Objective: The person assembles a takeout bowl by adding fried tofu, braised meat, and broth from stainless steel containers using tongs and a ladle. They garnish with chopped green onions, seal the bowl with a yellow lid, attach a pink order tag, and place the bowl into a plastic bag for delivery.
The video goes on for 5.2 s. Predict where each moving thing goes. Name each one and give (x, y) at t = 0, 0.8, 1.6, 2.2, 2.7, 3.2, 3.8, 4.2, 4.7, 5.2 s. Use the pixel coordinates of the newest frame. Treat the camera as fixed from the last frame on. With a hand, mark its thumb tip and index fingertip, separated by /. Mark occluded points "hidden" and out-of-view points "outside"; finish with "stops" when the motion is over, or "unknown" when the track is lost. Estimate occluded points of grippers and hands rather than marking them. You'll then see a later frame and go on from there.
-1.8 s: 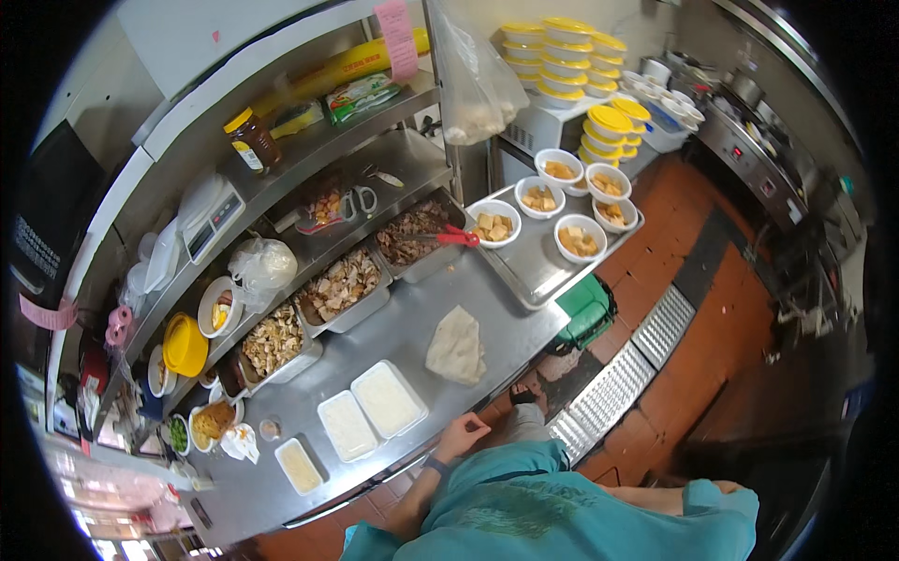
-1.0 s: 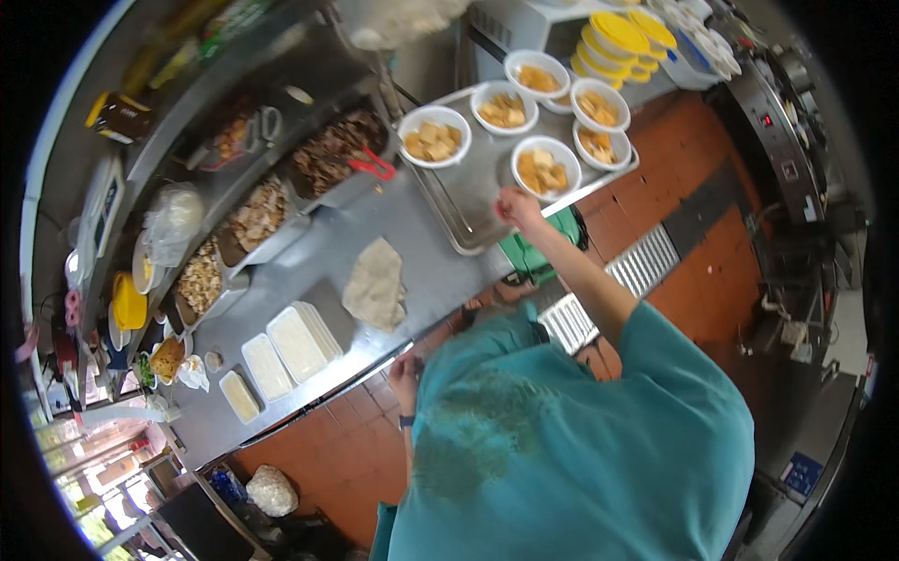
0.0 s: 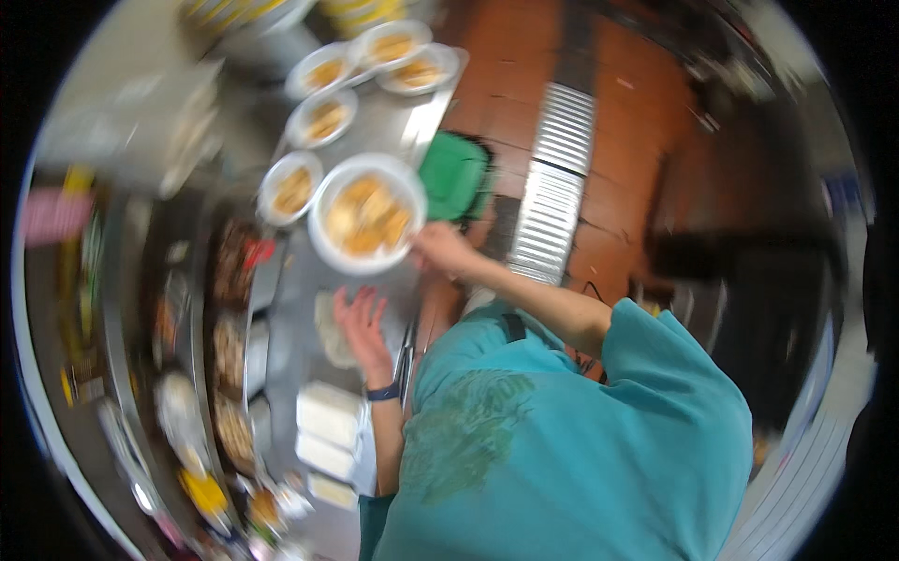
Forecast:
white takeout bowl of tofu: (368, 215) (601, 449) (680, 541) (710, 529) (717, 526) (716, 533) (704, 522) (655, 555) (624, 556) (620, 547)
red-handled metal tongs: hidden outside outside (735, 519) (732, 470) (751, 470) outside outside (633, 543) (653, 549)
steel pan of braised tofu: hidden (747, 474) (747, 474) (747, 474) (745, 468) (749, 472) outside outside (658, 536) (659, 545)
left hand: (343, 313)/(352, 292) (595, 400)/(596, 395) (688, 511)/(682, 507) (707, 502)/(702, 498) (704, 502)/(700, 495) (706, 507)/(698, 499) (705, 517)/(707, 493) (655, 551)/(658, 528) (621, 536)/(620, 521) (617, 519)/(617, 511)
right hand: (409, 235)/(410, 254) (622, 510)/(620, 504) outside (719, 526)/(717, 527) (734, 481)/(726, 485) (738, 488)/(739, 486) outside outside (634, 549)/(635, 548) (634, 556)/(646, 555)

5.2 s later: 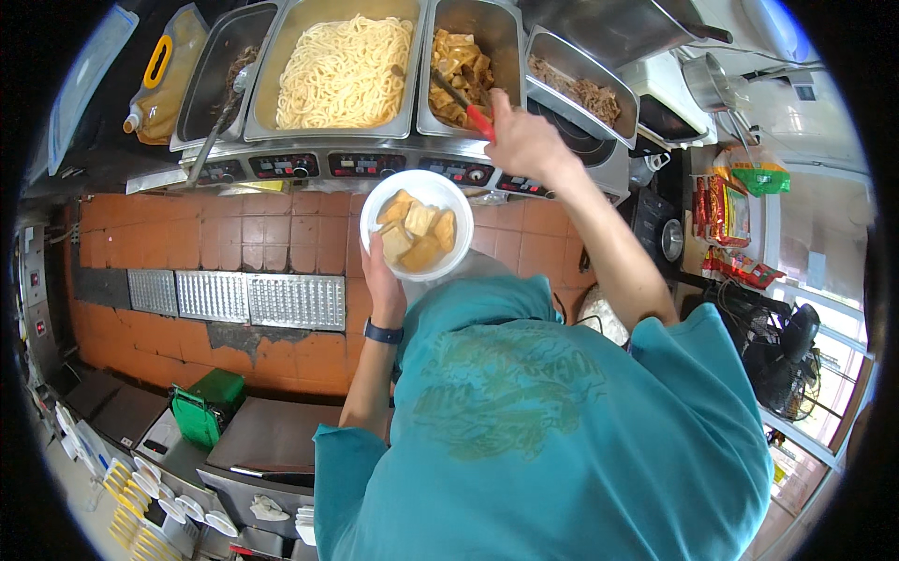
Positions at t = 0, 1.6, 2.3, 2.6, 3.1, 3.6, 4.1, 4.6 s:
white takeout bowl of tofu: (416, 226) (446, 189) (442, 190) (446, 190) (440, 187) (439, 196) (440, 190) (427, 193)
red-handled metal tongs: (461, 102) (533, 58) (512, 40) (522, 41) (549, 81) (542, 86) (542, 144) (548, 149)
left hand: (372, 237)/(378, 221) (399, 208)/(405, 188) (392, 215)/(403, 191) (399, 213)/(404, 194) (393, 210)/(399, 193) (395, 221)/(400, 203) (392, 215)/(399, 197) (385, 221)/(388, 205)
right hand: (490, 140)/(506, 97) (563, 49)/(575, 42) (538, 34)/(558, 22) (550, 30)/(570, 31) (591, 82)/(597, 71) (585, 77)/(588, 69) (595, 144)/(589, 122) (593, 140)/(590, 123)

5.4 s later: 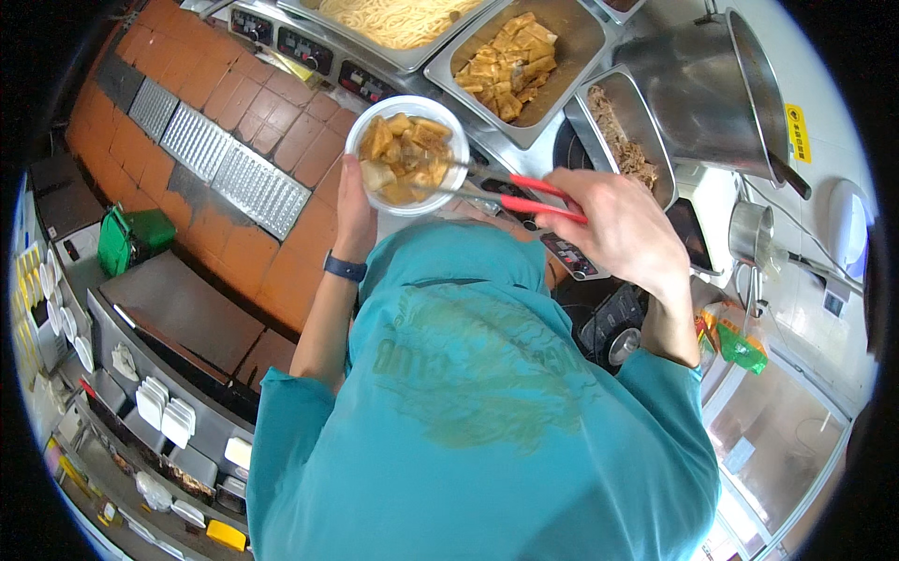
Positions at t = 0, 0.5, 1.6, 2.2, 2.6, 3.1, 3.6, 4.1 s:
white takeout bowl of tofu: (407, 156) (413, 159) (422, 149) (400, 189) (328, 229) (210, 337) (219, 426) (175, 423)
red-handled metal tongs: (499, 188) (551, 68) (553, 155) (546, 132) (470, 154) (362, 209) hidden hidden
left hand: (345, 156)/(368, 142) (349, 161)/(372, 145) (356, 146)/(387, 134) (337, 189)/(366, 177) (278, 253)/(298, 227) (203, 368)/(203, 342) (241, 457)/(231, 437) (190, 454)/(191, 434)
right hand: (552, 222)/(559, 192) (585, 87)/(600, 79) (630, 191)/(619, 167) (555, 195)/(531, 189) (523, 138)/(495, 125) (240, 228)/(245, 239) (104, 363)/(101, 359) (98, 382)/(94, 371)

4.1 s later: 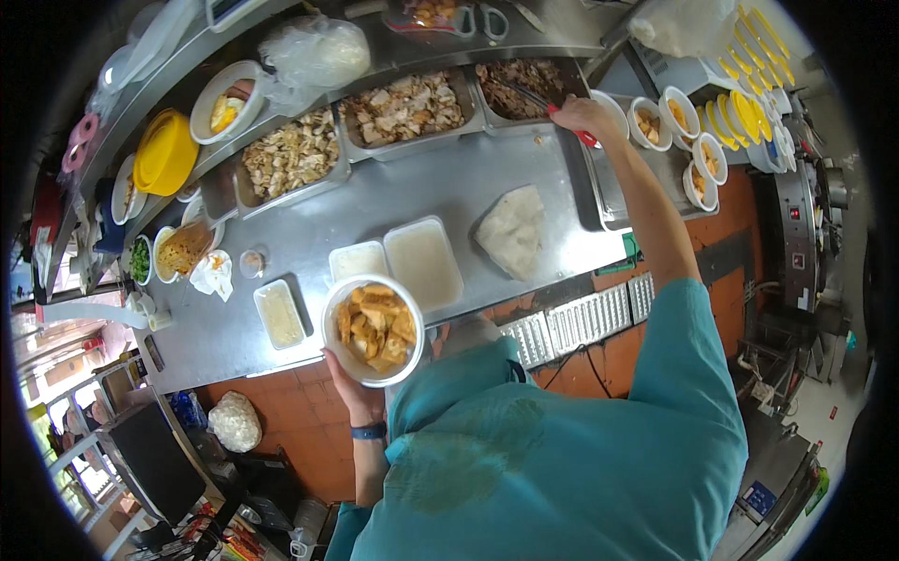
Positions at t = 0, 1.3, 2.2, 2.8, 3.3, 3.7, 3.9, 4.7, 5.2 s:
white takeout bowl of tofu: (374, 330) (506, 174) (499, 172) (500, 171) (496, 165) (472, 186) (428, 203) (385, 199) (378, 209)
red-handled metal tongs: (545, 105) (593, 122) (579, 182) (562, 176) (582, 129) (533, 187) (479, 119) (481, 140) (429, 231)
left hand: (321, 350)/(344, 322) (466, 171)/(479, 163) (454, 169)/(471, 164) (459, 166)/(471, 162) (454, 158)/(469, 154) (425, 183)/(441, 177) (375, 213)/(401, 197) (336, 210)/(361, 195) (324, 216)/(353, 201)
right hand: (559, 110)/(573, 106) (615, 138)/(622, 154) (611, 213)/(616, 217) (595, 202)/(605, 200) (606, 158)/(610, 168) (578, 211)/(586, 198) (509, 143)/(531, 145) (510, 152)/(518, 172) (489, 242)/(495, 210)

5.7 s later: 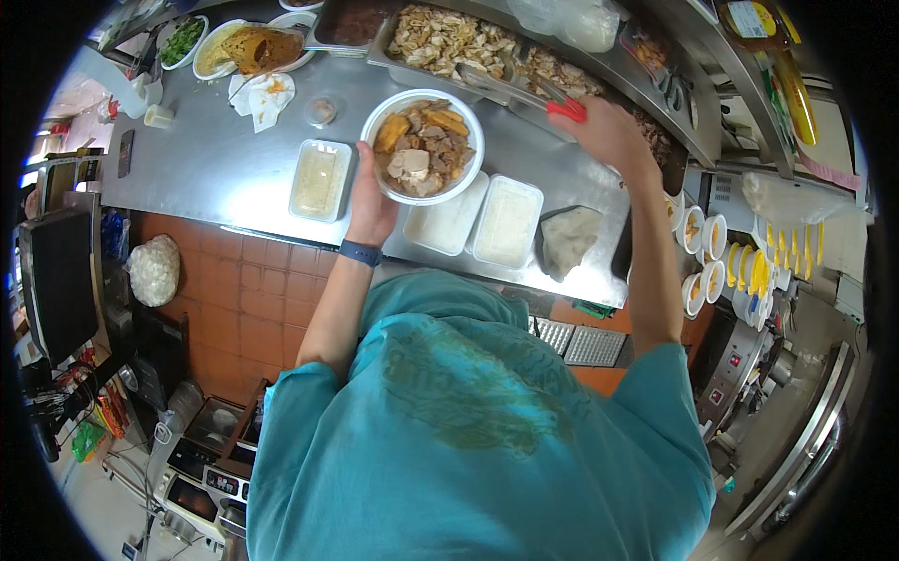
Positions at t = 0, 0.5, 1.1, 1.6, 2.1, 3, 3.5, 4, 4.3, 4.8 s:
white takeout bowl of tofu: (421, 147) (404, 132) (421, 125) (410, 127) (378, 124) (360, 105) (341, 126) (337, 141) (333, 152) (338, 153)
red-handled metal tongs: (523, 93) (519, 97) (466, 128) (459, 125) (366, 25) (332, 9) (324, 6) (310, 5) (317, 1) (419, 149)
left hand: (361, 144)/(395, 134) (352, 132)/(383, 123) (369, 114)/(396, 112) (355, 122)/(386, 118) (329, 131)/(353, 118) (313, 116)/(334, 106) (296, 146)/(316, 129) (292, 162)/(311, 144) (288, 171)/(306, 152) (287, 176)/(313, 153)
right hand: (555, 121)/(582, 121) (537, 115)/(547, 134) (500, 158)/(514, 167) (496, 146)/(514, 139) (399, 31)/(404, 34) (355, 24)/(378, 26) (335, 21)/(351, 25) (326, 17)/(342, 20) (328, 9)/(337, 15) (470, 199)/(470, 169)

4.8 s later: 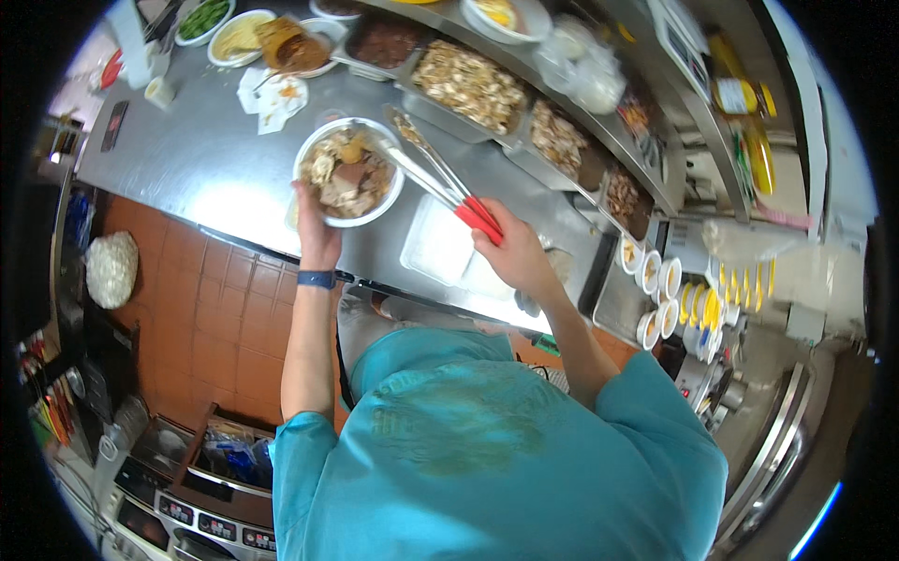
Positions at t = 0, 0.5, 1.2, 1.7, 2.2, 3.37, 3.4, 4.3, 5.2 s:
white takeout bowl of tofu: (348, 171) (304, 338) (245, 498) (224, 522) (216, 530) (216, 540) (216, 540) (220, 540) outside
red-handled metal tongs: outside outside outside outside (183, 555) (185, 560) (185, 560) outside outside
red-handled metal tongs: (438, 180) (580, 179) hidden hidden hidden hidden hidden hidden hidden
left hand: (295, 184)/(321, 167) (272, 377)/(278, 340) (251, 523)/(237, 501) (251, 540)/(237, 525) (241, 545)/(232, 533) (235, 549)/(231, 541) (235, 549)/(231, 541) (239, 548)/(234, 539) outside
right hand: (482, 233)/(483, 205) (586, 168)/(607, 166) outside outside (171, 550)/(163, 543) (163, 549)/(160, 543) (164, 549)/(160, 543) (162, 556)/(163, 556) outside

